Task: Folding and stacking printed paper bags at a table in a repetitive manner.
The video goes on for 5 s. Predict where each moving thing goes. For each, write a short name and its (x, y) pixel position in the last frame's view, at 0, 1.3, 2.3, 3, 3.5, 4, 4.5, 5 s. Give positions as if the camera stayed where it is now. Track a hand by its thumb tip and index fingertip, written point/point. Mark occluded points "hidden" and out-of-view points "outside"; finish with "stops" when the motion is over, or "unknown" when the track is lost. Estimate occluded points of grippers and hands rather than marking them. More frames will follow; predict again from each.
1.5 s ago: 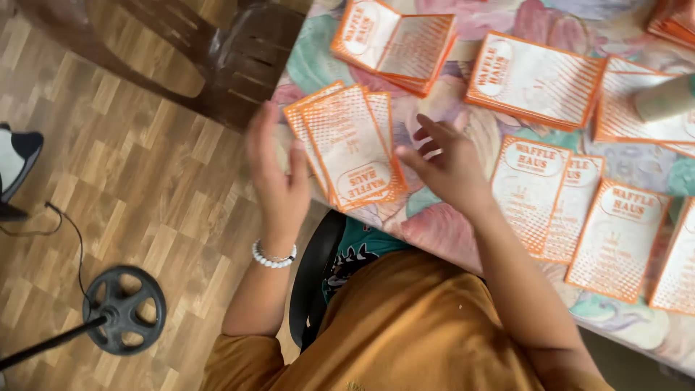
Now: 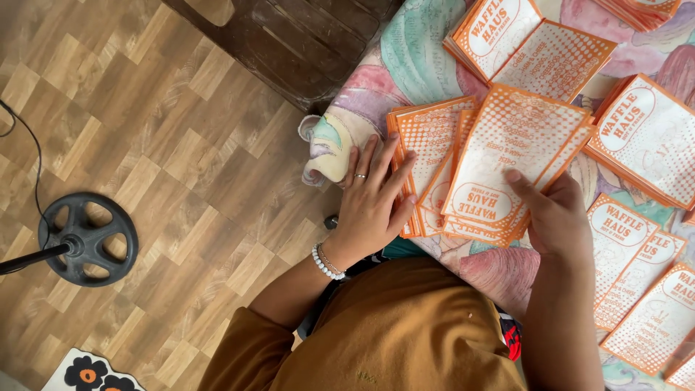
stack of orange and white Waffle Haus paper bags: (510, 161) (514, 172) (641, 278) outside (662, 367) (595, 327) (574, 324) (540, 323)
left hand: (414, 196)/(415, 155) (429, 192)/(419, 146) (431, 206)/(413, 158) (608, 318)/(631, 278) (589, 309)/(586, 294) (535, 278)/(535, 265) (504, 273)/(507, 259) (493, 290)/(497, 266)
right hand: (511, 174)/(511, 155) (513, 184)/(515, 159) (645, 269)/(672, 277) (613, 293)/(671, 281) (594, 343)/(615, 313) (610, 326)/(609, 327) (573, 324)/(587, 309) (624, 293)/(635, 287)

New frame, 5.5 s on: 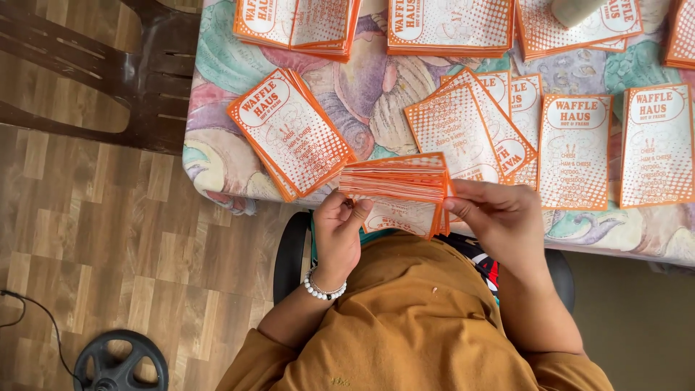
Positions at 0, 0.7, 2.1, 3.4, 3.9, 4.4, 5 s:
stack of orange and white Waffle Haus paper bags: (396, 193) (409, 199) (389, 194) (389, 195) (396, 191) (386, 241) (373, 230)
Waffle Haus paper bag: hidden hidden hidden (454, 165) (438, 144) (438, 144) hidden
Waffle Haus paper bag: hidden hidden hidden hidden hidden (455, 177) (473, 154)
left hand: (369, 200)/(364, 180) (372, 197)/(374, 186) (368, 193)/(362, 173) (360, 198)/(360, 179) (363, 197)/(359, 181) (354, 234)/(357, 216) (358, 214)/(356, 207)
right hand: (437, 202)/(446, 186) (455, 212)/(466, 201) (498, 134)/(519, 109) (486, 162)/(516, 136) (442, 200)/(456, 173) (486, 169)/(507, 138) (500, 127)/(528, 101)

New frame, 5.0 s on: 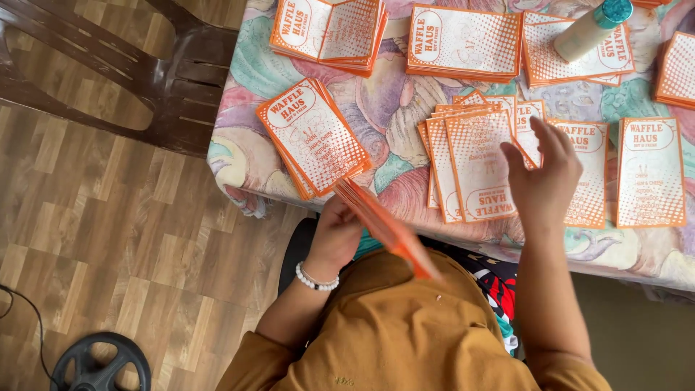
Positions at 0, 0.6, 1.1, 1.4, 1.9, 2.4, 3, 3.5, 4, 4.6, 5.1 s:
stack of orange and white Waffle Haus paper bags: (386, 228) (401, 213) (412, 213) (409, 205) (412, 205) (418, 246) (416, 291) (400, 288) (390, 247) (408, 206) (402, 200)
Waffle Haus paper bag: hidden hidden (459, 188) (471, 158) (471, 158) (471, 158) (471, 158) (471, 158) (471, 158) (471, 158) hidden
Waffle Haus paper bag: hidden hidden hidden hidden (448, 179) (464, 203) (535, 206) (518, 208) (564, 159) (643, 169) (643, 169)
Waffle Haus paper bag: hidden hidden hidden hidden hidden hidden hidden hidden hidden (455, 194) (471, 163)
left hand: (372, 213)/(371, 205) (378, 206)/(370, 203) (386, 204)/(384, 203) (382, 200)/(373, 202) (386, 201)/(384, 194) (385, 227)/(386, 226) (404, 254)/(422, 247) (393, 255)/(414, 247) (384, 225)/(389, 214) (380, 202)/(375, 207) (376, 193)/(375, 188)
right hand: (507, 141)/(533, 119) (506, 155)/(532, 126) (481, 197)/(500, 181) (495, 149)/(523, 123) (462, 205)/(484, 179) (496, 197)/(507, 174) (558, 191)/(553, 158) (548, 198)/(545, 168) (619, 112)/(635, 83) (460, 216)/(477, 191) (490, 163)/(517, 134)

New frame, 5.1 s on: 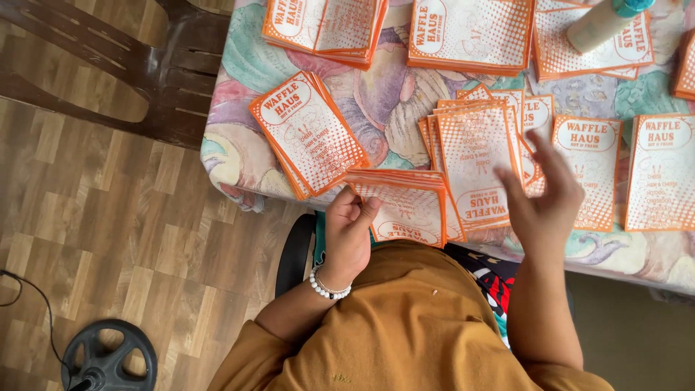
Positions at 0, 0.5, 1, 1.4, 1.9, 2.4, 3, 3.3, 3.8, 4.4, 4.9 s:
stack of orange and white Waffle Haus paper bags: (404, 204) (405, 211) (412, 206) (403, 212) (418, 203) (406, 206) (415, 202) (407, 208) (417, 207) stops
Waffle Haus paper bag: hidden (475, 181) (471, 157) hidden hidden hidden hidden hidden hidden hidden hidden
Waffle Haus paper bag: hidden hidden hidden (487, 173) (480, 147) hidden hidden hidden hidden hidden hidden
Waffle Haus paper bag: hidden hidden hidden hidden hidden (479, 165) (477, 136) hidden hidden hidden hidden
Waffle Haus paper bag: hidden hidden hidden hidden hidden hidden (465, 190) (482, 166) (479, 147) hidden hidden
left hand: (377, 197)/(375, 191) (375, 199)/(372, 183) (383, 196)/(367, 213) (375, 196)/(372, 193) (386, 197)/(385, 187) (381, 192)/(380, 176) (388, 194)/(385, 185) (380, 194)/(375, 198) (391, 197)/(386, 202) stops
right hand: (498, 165)/(528, 135) (513, 172)/(535, 157) (454, 216)/(466, 189) (512, 157)/(552, 126) (458, 212)/(480, 178) (499, 154)/(557, 118) (457, 207)/(489, 160) (497, 153)/(550, 118) (459, 208)/(506, 159) (459, 213)/(501, 160) (501, 161)/(566, 122)

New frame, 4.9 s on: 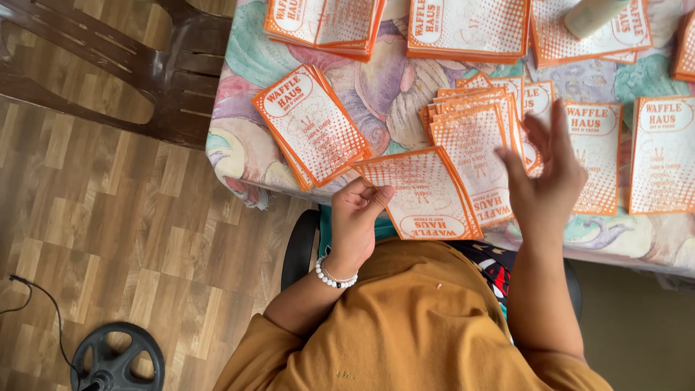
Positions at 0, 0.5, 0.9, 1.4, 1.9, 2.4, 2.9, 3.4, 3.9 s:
stack of orange and white Waffle Haus paper bags: (421, 195) (421, 191) (417, 190) (387, 251) (386, 220) (424, 194) (432, 205) (461, 154) (461, 162)
Waffle Haus paper bag: hidden (481, 169) (457, 153) hidden hidden hidden hidden hidden hidden
left hand: (392, 188)/(387, 190) (388, 191)/(388, 186) (383, 185)/(380, 184) (356, 222)/(363, 222) (372, 195)/(373, 207) (394, 182)/(384, 181) (395, 195)/(386, 193) (447, 146)/(421, 140) (452, 157)/(425, 113)
right hand: (499, 145)/(560, 103) (490, 163)/(531, 122) (480, 157)/(545, 111) (448, 179)/(460, 145) (473, 189)/(471, 160) (477, 195)/(494, 163) (480, 210)/(496, 202) (489, 152)/(549, 111) (471, 164)/(500, 138)

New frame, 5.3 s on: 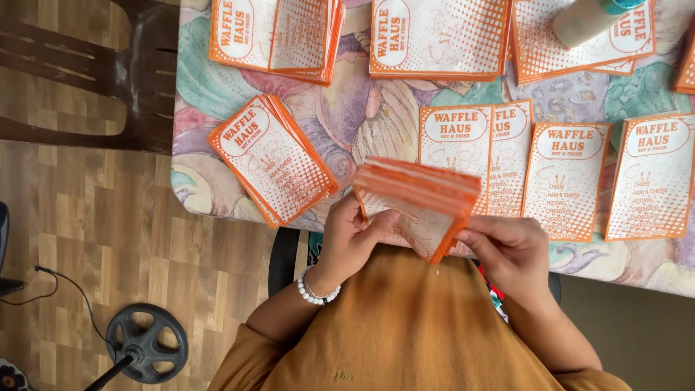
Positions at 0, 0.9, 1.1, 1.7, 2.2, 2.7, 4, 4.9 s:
stack of orange and white Waffle Haus paper bags: (416, 204) (381, 205) (378, 207) (368, 217) (357, 218) (346, 226) (350, 218) (359, 221)
Waffle Haus paper bag: hidden hidden (437, 190) (430, 170) hidden hidden hidden hidden
left hand: (394, 215)/(387, 204) (372, 211)/(368, 197) (369, 215)/(366, 201) (359, 226)/(356, 212) (351, 225)/(347, 210) (334, 235)/(330, 218) (345, 230)/(344, 209) (351, 227)/(344, 208)
right hand: (459, 233)/(457, 227) (423, 221)/(440, 188) (434, 220)/(455, 190) (419, 231)/(422, 205) (446, 208)/(468, 180) (452, 187)/(479, 164) (451, 200)/(457, 201) (433, 193)/(462, 154)

